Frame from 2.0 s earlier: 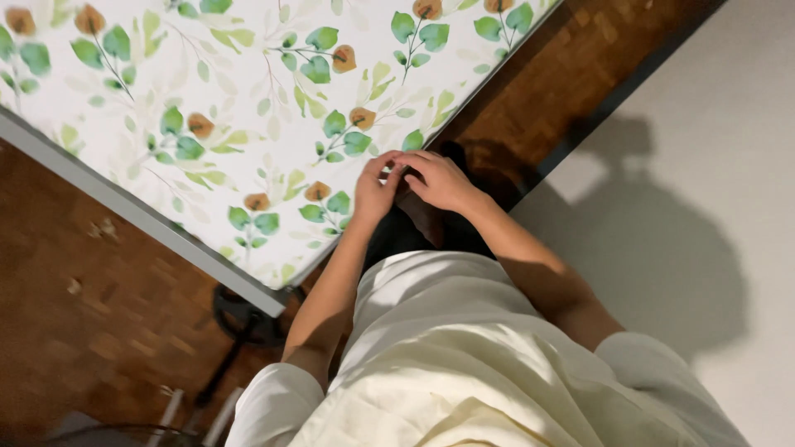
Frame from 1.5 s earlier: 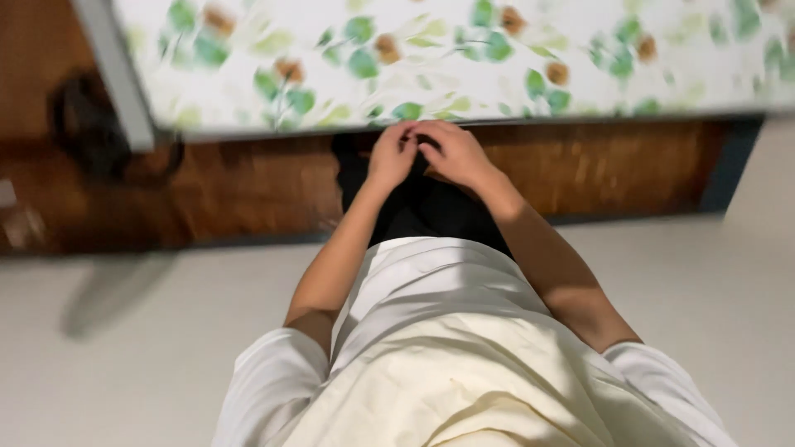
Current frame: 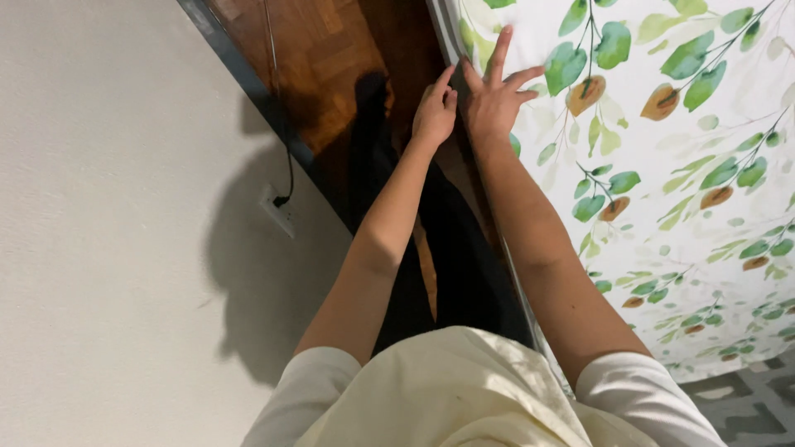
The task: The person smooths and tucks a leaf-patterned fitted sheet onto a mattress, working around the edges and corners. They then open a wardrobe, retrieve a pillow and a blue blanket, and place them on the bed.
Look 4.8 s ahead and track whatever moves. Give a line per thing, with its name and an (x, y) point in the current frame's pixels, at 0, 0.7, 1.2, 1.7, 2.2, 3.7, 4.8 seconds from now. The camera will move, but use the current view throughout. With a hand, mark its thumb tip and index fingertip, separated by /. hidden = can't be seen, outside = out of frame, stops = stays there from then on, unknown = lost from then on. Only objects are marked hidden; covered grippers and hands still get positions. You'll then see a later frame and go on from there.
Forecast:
leaf-patterned fitted sheet: (658, 174) (642, 154) (637, 154) (616, 212) (612, 238) (617, 228) (625, 243)
left hand: (454, 95)/(451, 69) (471, 84)/(470, 63) (445, 121)/(442, 109) (459, 164)/(457, 154) (464, 188)/(462, 180) (461, 182)/(457, 173) (484, 191)/(467, 178)
right hand: (471, 92)/(466, 51) (464, 95)/(465, 68) (473, 87)/(483, 78) (480, 168)/(503, 132) (490, 176)/(519, 156) (487, 144)/(507, 124) (500, 206)/(503, 191)

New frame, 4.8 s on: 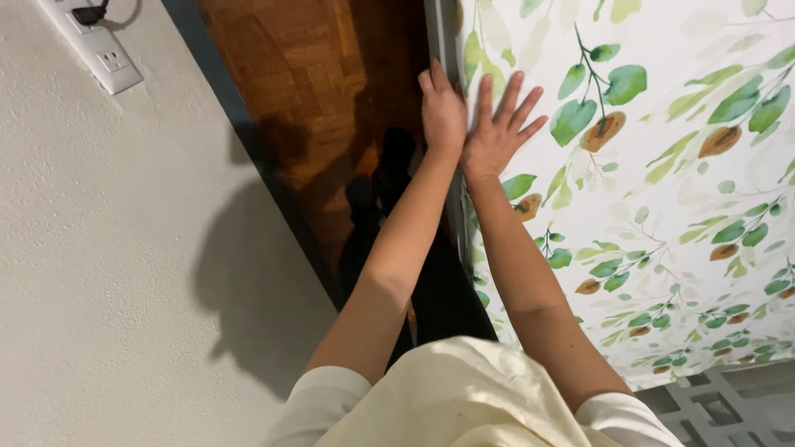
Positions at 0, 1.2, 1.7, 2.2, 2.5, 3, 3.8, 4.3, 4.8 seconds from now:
leaf-patterned fitted sheet: (646, 180) (621, 243) (604, 255) (585, 294) (582, 294) (581, 295) (579, 308) stops
left hand: (456, 87)/(434, 60) (468, 139)/(446, 122) (459, 200)/(449, 185) (447, 218)/(445, 198) (446, 221)/(442, 207) (457, 229)/(451, 211) (455, 209)/(463, 201) (445, 267)/(454, 252) (470, 241)/(447, 212)
right hand: (476, 112)/(487, 76) (462, 187)/(499, 166) (478, 189)/(495, 165) (478, 209)/(489, 167) (468, 226)/(503, 205) (470, 210)/(502, 200) (467, 249)/(493, 223) (467, 240)/(515, 232) (474, 237)/(516, 232)

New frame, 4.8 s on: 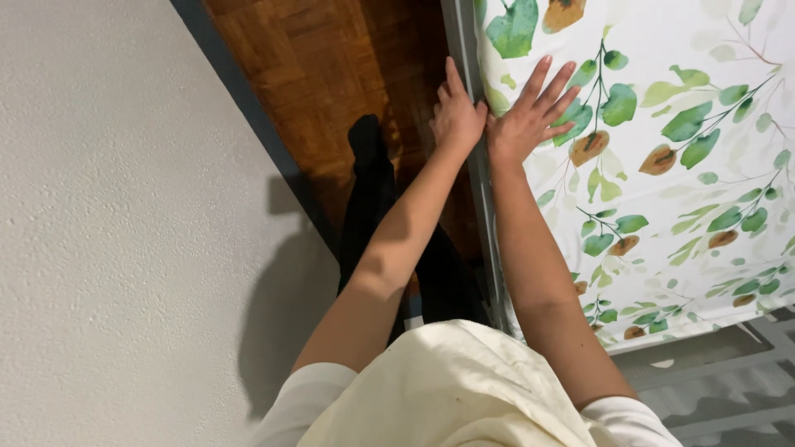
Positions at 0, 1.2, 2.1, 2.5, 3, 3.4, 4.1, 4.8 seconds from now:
leaf-patterned fitted sheet: (646, 161) (648, 184) (633, 210) (628, 222) (621, 243) (608, 252) (605, 258) (609, 271)
left hand: (481, 104)/(446, 60) (486, 133)/(451, 95) (478, 174)/(457, 146) (485, 163)/(459, 141) (485, 166)/(464, 146) (488, 208)/(471, 187) (488, 207)/(467, 175) (495, 218)/(475, 195)
right hand: (486, 102)/(548, 61) (489, 133)/(528, 96) (488, 173)/(525, 131) (488, 168)/(523, 133) (491, 210)/(516, 177) (493, 224)/(536, 204) (496, 211)/(535, 198) (503, 243)/(533, 221)

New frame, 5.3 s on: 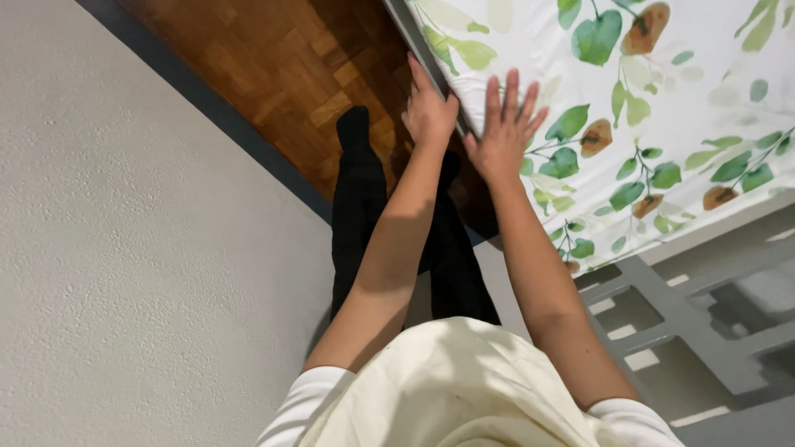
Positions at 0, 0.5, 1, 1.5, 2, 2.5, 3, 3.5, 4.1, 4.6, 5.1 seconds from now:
leaf-patterned fitted sheet: (621, 106) (610, 118) (624, 142) (633, 178) (634, 187) (627, 187) (616, 182) (606, 181) (609, 174) (621, 173) (608, 155)
left hand: (454, 89)/(407, 56) (463, 124)/(427, 89) (464, 139)/(435, 106) (510, 167)/(515, 166) (508, 182)/(514, 176) (537, 197)/(535, 198) (515, 196)/(508, 192) (499, 179)/(487, 166) (492, 175)/(488, 171) (485, 137)/(464, 137) (456, 116)/(450, 120)
right hand: (470, 133)/(493, 78) (495, 133)/(506, 87) (503, 174)/(534, 153) (540, 188)/(539, 188) (543, 201)/(541, 204) (539, 220)/(543, 226) (535, 216)/(553, 213) (552, 195)/(552, 197) (505, 183)/(542, 164) (501, 168)/(541, 153) (482, 140)/(518, 101)

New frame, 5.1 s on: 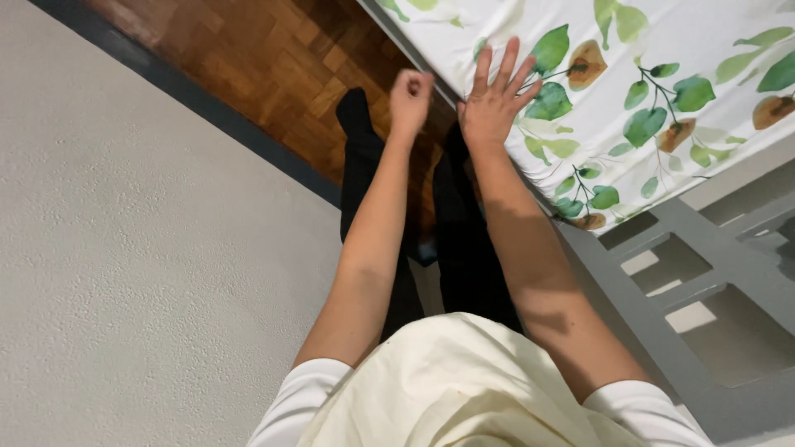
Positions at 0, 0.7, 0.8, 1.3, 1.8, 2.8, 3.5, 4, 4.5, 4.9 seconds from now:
leaf-patterned fitted sheet: (602, 87) (597, 70) (595, 74) (596, 103) (592, 112) (579, 114) (536, 96) (546, 83) (554, 54) (545, 48)
left hand: (428, 78)/(424, 83) (423, 65)/(416, 68) (429, 73)/(416, 69) (468, 132)/(464, 126) (484, 132)/(461, 123) (493, 140)/(467, 127) (502, 158)/(484, 148) (588, 177)/(576, 172) (639, 179)/(626, 170) (624, 180)/(615, 175)
right hand: (464, 99)/(487, 47) (449, 70)/(482, 23) (448, 67)/(483, 22) (501, 152)/(535, 104) (541, 159)/(562, 124) (501, 147)/(564, 121) (540, 201)/(582, 166) (608, 177)/(613, 188) (625, 198)/(632, 201) (610, 210)/(615, 214)

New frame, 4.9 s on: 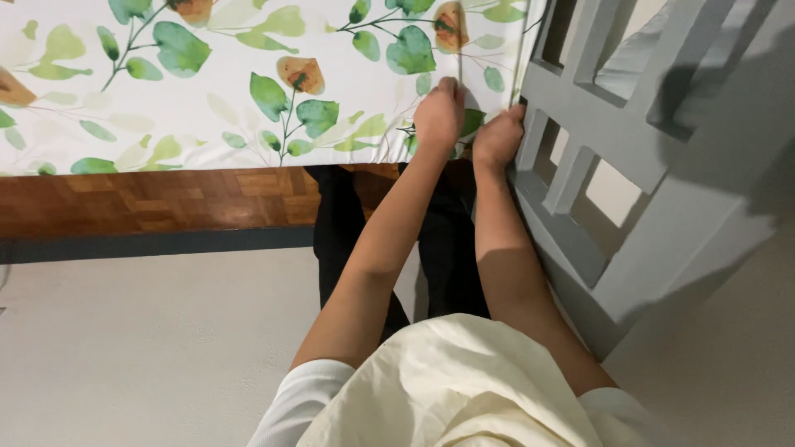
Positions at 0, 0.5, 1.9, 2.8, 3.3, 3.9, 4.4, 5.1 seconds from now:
leaf-patterned fitted sheet: (273, 81) (269, 80) (289, 67) (280, 76) (275, 70) (230, 60) (191, 35) outside
left hand: (459, 93)/(452, 94) (468, 138)/(465, 129) (498, 111)/(496, 107) (505, 111)/(503, 121) (499, 103)/(511, 69) (493, 100)/(495, 90) (403, 75)/(411, 36) (406, 71)/(429, 29)
right hand: (500, 114)/(508, 114) (489, 129)/(506, 111) (472, 133)/(533, 112) (615, 92)/(675, 76) (457, 132)/(505, 121) (453, 137)/(463, 130) (459, 96)/(498, 66) (490, 63)/(496, 62)

